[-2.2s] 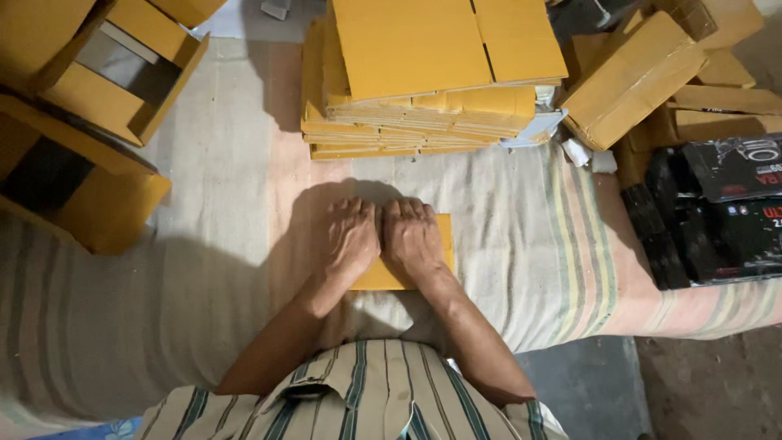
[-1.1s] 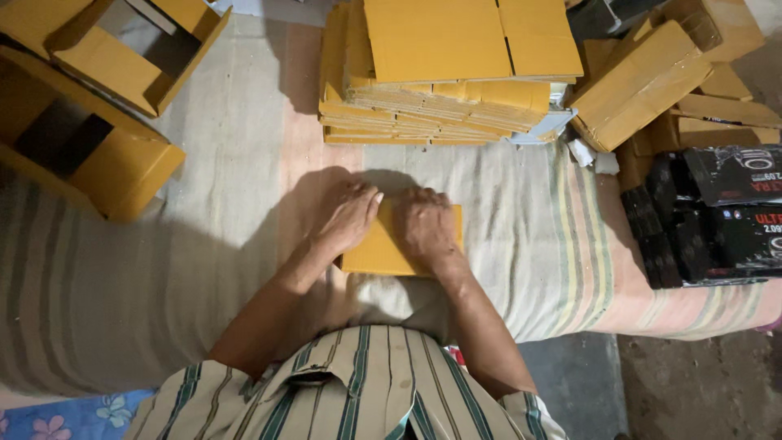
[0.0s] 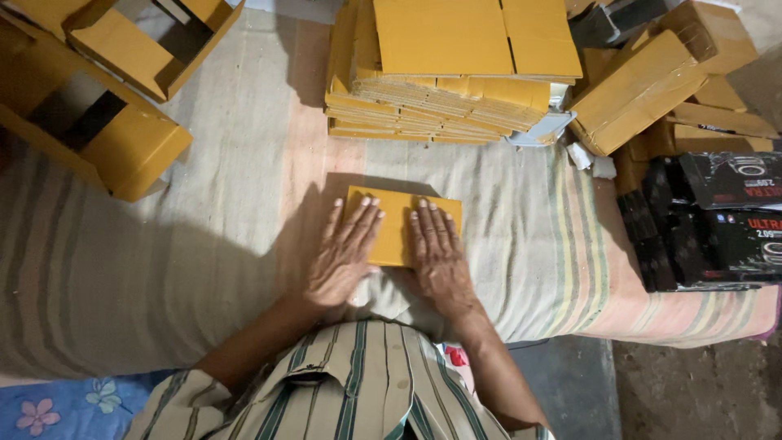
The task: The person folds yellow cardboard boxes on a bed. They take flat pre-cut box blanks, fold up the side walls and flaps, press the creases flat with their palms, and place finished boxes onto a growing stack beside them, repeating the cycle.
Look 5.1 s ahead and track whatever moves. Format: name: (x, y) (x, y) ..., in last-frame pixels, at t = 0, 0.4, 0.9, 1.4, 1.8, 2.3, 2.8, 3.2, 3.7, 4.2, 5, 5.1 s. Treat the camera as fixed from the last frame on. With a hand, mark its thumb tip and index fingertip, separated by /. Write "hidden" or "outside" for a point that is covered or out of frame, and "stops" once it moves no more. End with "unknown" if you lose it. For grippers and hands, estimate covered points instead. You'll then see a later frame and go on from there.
small yellow cardboard box: (402, 229) (399, 224) (405, 218) (399, 217) (403, 210) (409, 206) (417, 203) (411, 197) (412, 193) stops
left hand: (373, 265)/(377, 208) (372, 245)/(388, 207) (389, 225)/(373, 181) (394, 177)/(379, 177) (390, 169)/(375, 168) (389, 160)/(376, 167) (401, 161)/(395, 160) (404, 152)/(408, 138) (391, 194)/(391, 153) (376, 236)/(395, 180) (383, 240)/(381, 175) (379, 239)/(367, 174)
right hand: (414, 253)/(419, 210) (401, 248)/(406, 207) (409, 233)/(441, 192) (402, 182)/(411, 184) (421, 176)/(431, 171) (419, 175)/(429, 165) (417, 174)/(424, 166) (406, 166)/(413, 153) (406, 188)/(424, 150) (384, 235)/(408, 182) (431, 229)/(441, 182) (434, 236)/(464, 188)

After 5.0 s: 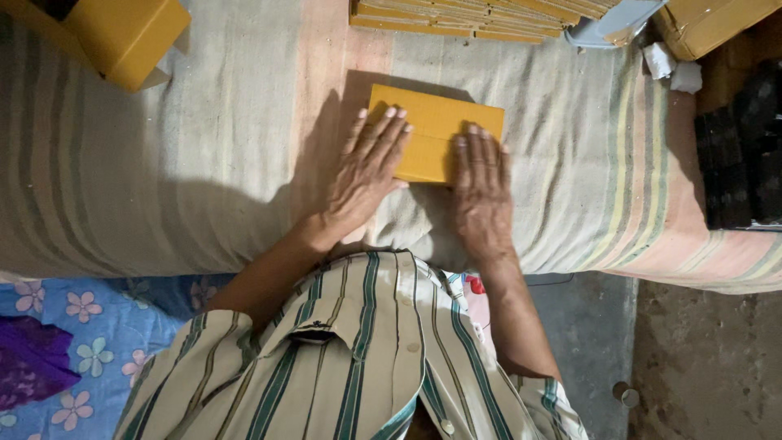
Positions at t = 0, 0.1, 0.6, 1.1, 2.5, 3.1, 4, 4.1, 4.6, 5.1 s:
small yellow cardboard box: (434, 137) (433, 137) (430, 137) (430, 139) (427, 137) (425, 137) (418, 135) (421, 135) (422, 150) (430, 137)
left hand: (404, 186)/(405, 122) (400, 186)/(391, 121) (396, 123)/(377, 76) (398, 91)/(379, 65) (409, 91)/(409, 81) (401, 87)/(398, 89) (394, 110)/(372, 64) (386, 116)/(348, 75) (381, 144)/(352, 98) (384, 161)/(367, 88)
right hand: (451, 178)/(464, 132) (452, 186)/(486, 139) (466, 137)/(504, 103) (468, 107)/(496, 79) (426, 100)/(431, 82) (453, 106)/(453, 91) (437, 116)/(466, 80) (463, 119)/(498, 91) (459, 146)/(489, 121) (456, 170)/(513, 120)

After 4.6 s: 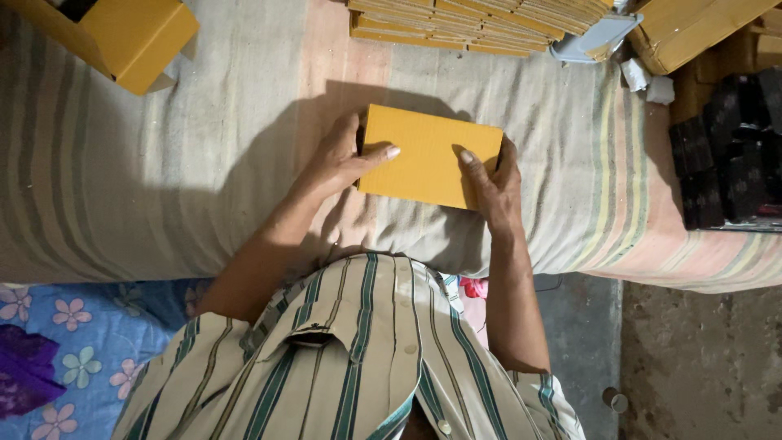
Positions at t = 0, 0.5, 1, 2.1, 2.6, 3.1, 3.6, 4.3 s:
small yellow cardboard box: (430, 158) (439, 145) (425, 207) (456, 177) (440, 150) (433, 138) stops
left hand: (392, 151)/(363, 108) (394, 167)/(380, 99) (368, 257)/(372, 167) (405, 172)/(377, 89) (396, 133)/(363, 86) (387, 109)/(385, 76) (392, 105)/(385, 71) (401, 96)/(388, 92)
right hand: (466, 154)/(492, 131) (465, 175)/(517, 129) (479, 228)/(512, 197) (497, 212)/(543, 170) (479, 150)/(514, 117) (428, 118)/(462, 87) (464, 110)/(482, 89) (474, 126)/(488, 108)

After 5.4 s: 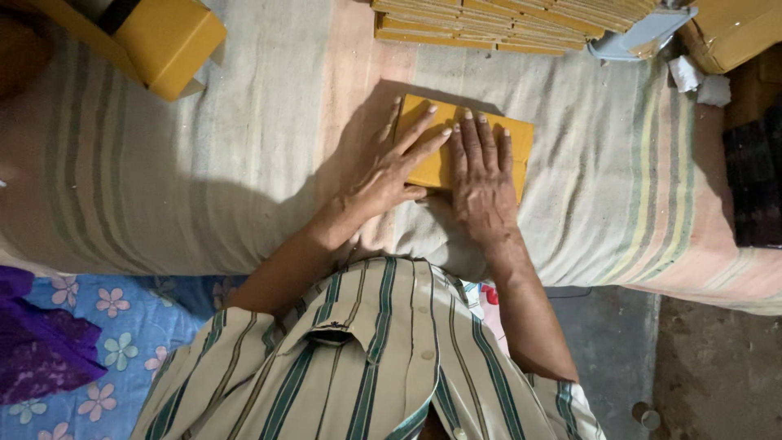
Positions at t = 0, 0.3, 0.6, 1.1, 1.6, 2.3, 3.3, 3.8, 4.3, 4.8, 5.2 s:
small yellow cardboard box: (461, 149) (460, 151) (465, 146) (481, 137) (419, 105) hidden hidden hidden hidden hidden hidden
left hand: (427, 201)/(447, 128) (411, 201)/(419, 130) (435, 198)/(452, 134) (428, 134)/(418, 96) (336, 109)/(335, 67) (392, 89)/(390, 57) (413, 149)/(419, 140) (419, 155)/(424, 146) (426, 151)/(428, 141) outside outside
right hand: (428, 188)/(457, 122) (466, 200)/(509, 138) (454, 187)/(486, 130) (500, 186)/(547, 145) (530, 198)/(567, 155) (477, 212)/(526, 174) (470, 218)/(513, 182) (469, 218)/(509, 183) (499, 198)/(534, 163) outside (665, 23)/(679, 3)

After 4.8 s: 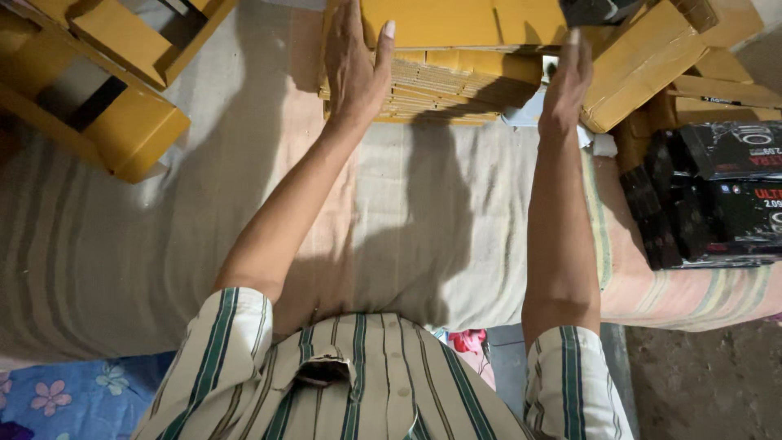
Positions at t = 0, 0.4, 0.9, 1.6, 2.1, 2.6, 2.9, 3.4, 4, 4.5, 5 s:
yellow cardboard box blank: (464, 15) (461, 31) (452, 39) (458, 38) (463, 40) (473, 82) (452, 194) (447, 214) (444, 208) (437, 204) (449, 199)
left hand: (388, 27)/outside (376, 28)/outside (393, 68)/(368, 9) (369, 20)/(346, 10) (369, 11)/(342, 1) (379, 78)/(371, 53) (350, 189)/(351, 175) (335, 219)/(334, 175) (348, 228)/(370, 193) (386, 239)/(386, 200) (397, 220)/(401, 213)
right hand: (575, 33)/(569, 20) (548, 74)/(558, 60) (510, 94)/(553, 68) (538, 70)/(546, 55) (553, 57)/(550, 72) (558, 99)/(572, 85) (544, 197)/(535, 181) (559, 235)/(545, 186) (500, 183)/(502, 151) (464, 258)/(483, 225) (498, 231)/(481, 221)

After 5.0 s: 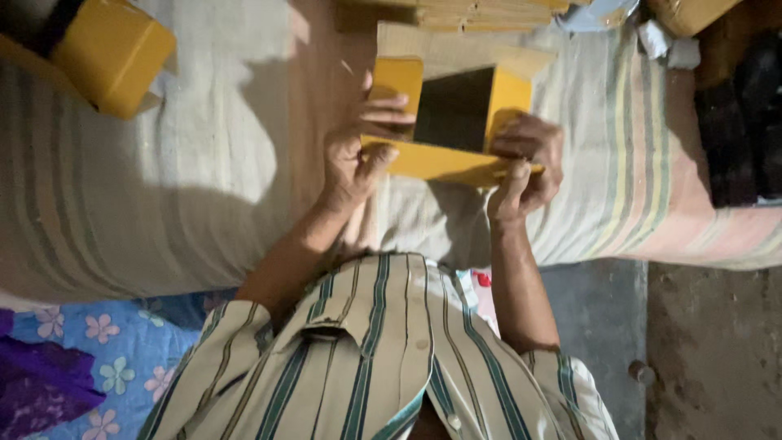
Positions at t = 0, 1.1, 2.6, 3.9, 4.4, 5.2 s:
left hand: (398, 148)/(404, 138) (400, 131)/(403, 81) (431, 69)/(430, 52) (429, 114)/(436, 57) (396, 184)/(404, 91) (416, 175)/(425, 121)
right hand: (520, 159)/(499, 146) (496, 136)/(540, 83) (451, 81)/(466, 74) (492, 100)/(512, 75) (459, 177)/(496, 97) (461, 167)/(477, 133)

